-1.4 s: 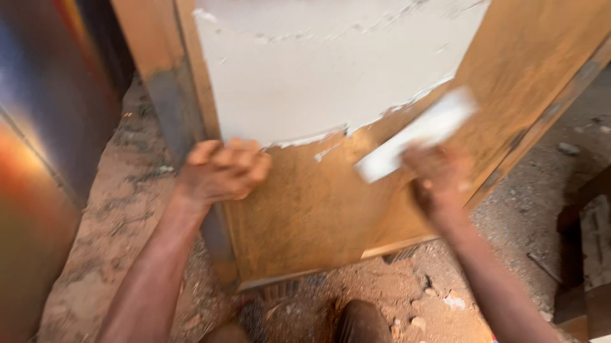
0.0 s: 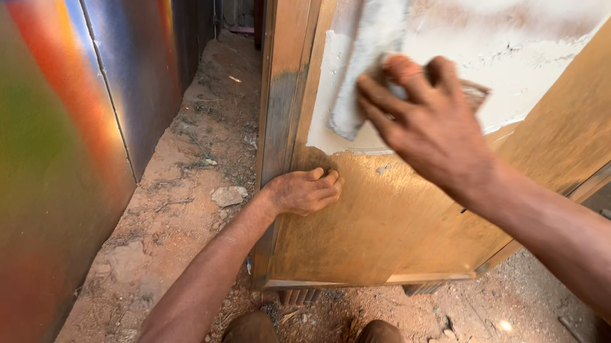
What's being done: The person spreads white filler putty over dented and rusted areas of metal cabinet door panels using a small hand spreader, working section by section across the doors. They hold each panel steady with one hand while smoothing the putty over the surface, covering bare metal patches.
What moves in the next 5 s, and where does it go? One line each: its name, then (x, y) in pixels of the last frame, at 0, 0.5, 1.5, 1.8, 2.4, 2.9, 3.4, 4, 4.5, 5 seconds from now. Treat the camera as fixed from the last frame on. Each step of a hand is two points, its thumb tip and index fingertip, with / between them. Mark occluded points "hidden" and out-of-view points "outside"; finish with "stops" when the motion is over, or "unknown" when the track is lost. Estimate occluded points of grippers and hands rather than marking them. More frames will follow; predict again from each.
metal putty spreader: (370, 62) (345, 67) (402, 140) (324, 126) (480, 135) (421, 205) (323, 127) (429, 130) (524, 163) (316, 159)
left hand: (327, 199)/(332, 189) (320, 199)/(331, 188) (367, 207)/(374, 192) (366, 222)/(370, 209) (344, 223)/(360, 211) (347, 216)/(352, 213) (353, 221)/(360, 204) (341, 217)/(353, 204) (342, 224)/(352, 210) (348, 241)/(359, 227)
right hand: (395, 118)/(366, 105) (372, 119)/(355, 103) (413, 182)/(394, 170) (339, 172)/(322, 161) (476, 165)/(465, 159) (413, 239)/(406, 220) (338, 165)/(322, 154) (447, 167)/(425, 157) (524, 199)/(498, 183) (339, 203)/(317, 195)

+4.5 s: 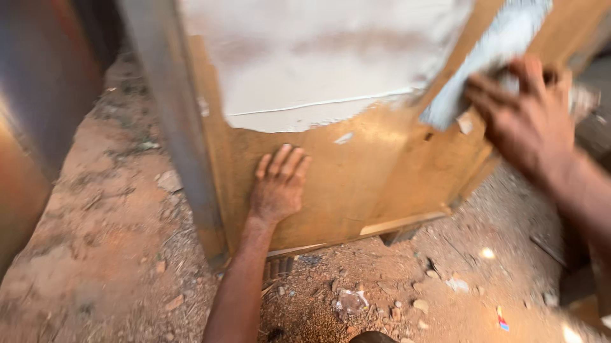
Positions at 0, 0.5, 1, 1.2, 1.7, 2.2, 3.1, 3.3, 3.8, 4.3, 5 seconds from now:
metal putty spreader: (487, 59) (251, 99) (367, 116) (405, 106) (462, 131) (331, 143) (330, 99) (395, 99) (393, 146) (245, 166) (398, 154)
left hand: (300, 176)/(307, 156) (312, 195)/(322, 178) (283, 208)/(305, 194) (273, 206)/(300, 199) (271, 211)/(300, 199) (288, 202)/(292, 192) (274, 214)/(287, 191) (268, 209)/(287, 191) (277, 214)/(298, 198) (274, 239)/(281, 227) (253, 249)/(264, 237)
right hand: (491, 102)/(460, 91) (288, 150)/(260, 144) (380, 149)/(364, 145) (408, 133)/(393, 133) (447, 157)/(433, 149) (343, 186)/(321, 172) (352, 152)/(336, 136) (411, 147)/(391, 137) (402, 189)/(379, 173) (278, 200)/(255, 197) (407, 176)/(391, 175)

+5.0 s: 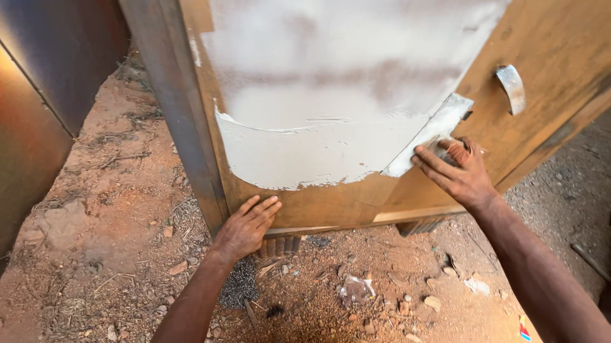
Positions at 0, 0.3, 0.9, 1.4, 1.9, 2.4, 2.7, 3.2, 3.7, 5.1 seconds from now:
metal putty spreader: (429, 135) (473, 166) (315, 154) (254, 116) (403, 126) (464, 155) (352, 169) (268, 173) (369, 181) (291, 177)
left hand: (261, 223)/(274, 212) (262, 223)/(270, 217) (278, 222)/(275, 223) (284, 221)/(279, 221) (267, 225)/(268, 223) (266, 224)/(267, 222) (275, 225)/(274, 223) (268, 243)/(263, 242) (249, 248)/(249, 241) (276, 241)/(277, 233)
right hand: (436, 161)/(418, 157) (457, 189)/(451, 171) (325, 200)/(304, 181) (280, 161)/(255, 149) (414, 172)/(393, 159) (465, 200)/(443, 182) (364, 216)/(342, 201) (295, 197)/(272, 195) (401, 209)/(373, 210) (311, 221)/(286, 208)

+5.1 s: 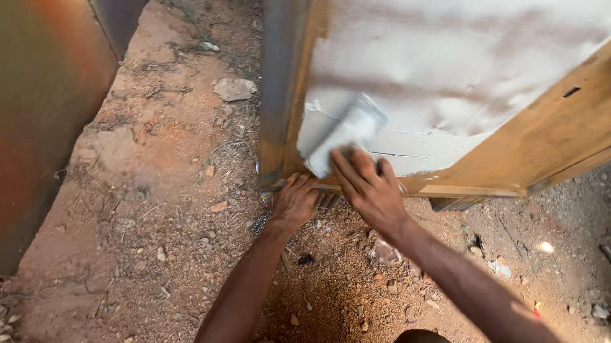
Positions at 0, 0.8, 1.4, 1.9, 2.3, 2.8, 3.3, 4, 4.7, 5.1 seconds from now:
metal putty spreader: (346, 135) (389, 124) (492, 151) (504, 173) (411, 248) (398, 259) (377, 222) (455, 256) (405, 200) (392, 195)
left hand: (314, 197)/(316, 189) (312, 196)/(309, 189) (301, 192)/(305, 181) (353, 182)/(363, 177) (486, 153)/(511, 134) (464, 174)/(466, 166) (465, 210)/(465, 211) (373, 226)/(379, 223) (409, 235)/(410, 211) (408, 210)/(402, 216)
right hand: (357, 182)/(336, 165) (404, 169)/(381, 158) (492, 195)/(478, 180) (490, 209)/(489, 190) (392, 273)/(402, 254) (371, 281)/(380, 262) (359, 227)/(363, 219) (431, 273)/(446, 261) (424, 242)/(395, 237) (409, 238)/(392, 232)

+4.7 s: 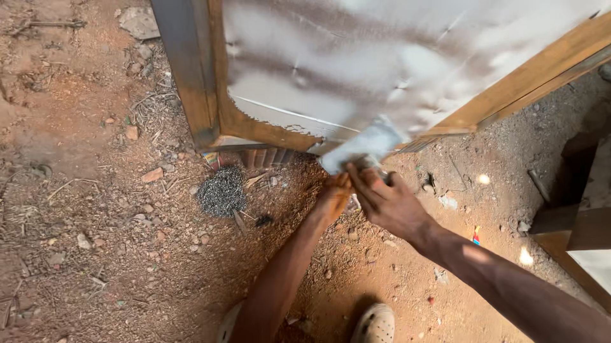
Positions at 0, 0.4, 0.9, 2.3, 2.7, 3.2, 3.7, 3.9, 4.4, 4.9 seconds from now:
metal putty spreader: (361, 147) (348, 142) (326, 139) (301, 112) (313, 110) (265, 95) (354, 113) (391, 121) (387, 145) (340, 149)
left hand: (366, 182)/(367, 158) (365, 157)/(358, 164) (355, 158)/(346, 160) (341, 174)/(342, 169) (324, 229)/(328, 220) (275, 196)/(275, 187) (287, 203)/(288, 195) (288, 209)/(290, 201) (297, 238)/(303, 239) (294, 265)/(298, 259)
right hand: (381, 188)/(353, 186) (367, 184)/(350, 180) (346, 189)/(325, 183) (332, 156)/(306, 154) (345, 146)/(328, 146) (291, 141)/(270, 138) (384, 159)/(361, 159) (420, 157)/(392, 156) (386, 190)/(365, 174) (320, 181)/(324, 163)

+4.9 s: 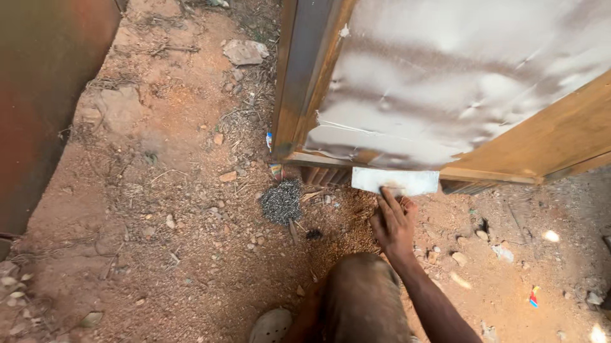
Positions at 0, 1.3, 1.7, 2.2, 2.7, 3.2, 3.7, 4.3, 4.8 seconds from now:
metal putty spreader: (395, 181) (350, 140) (335, 134) (375, 140) (474, 166) (385, 131) (389, 129) (374, 148) (361, 155)
left hand: (332, 285)/(337, 281) (321, 265)/(328, 257) (322, 265)/(329, 257) (321, 273)/(328, 265) (331, 218)/(336, 212) outside (364, 109)/(374, 102) (359, 84)/(363, 80) (358, 79)/(367, 73)
right hand: (371, 208)/(378, 192) (375, 182)/(362, 177) (355, 176)/(334, 168) (391, 179)/(380, 176) (474, 206)/(458, 192) (371, 182)/(370, 160) (348, 151)/(367, 137) (347, 177)/(362, 158) (338, 180)/(342, 165)

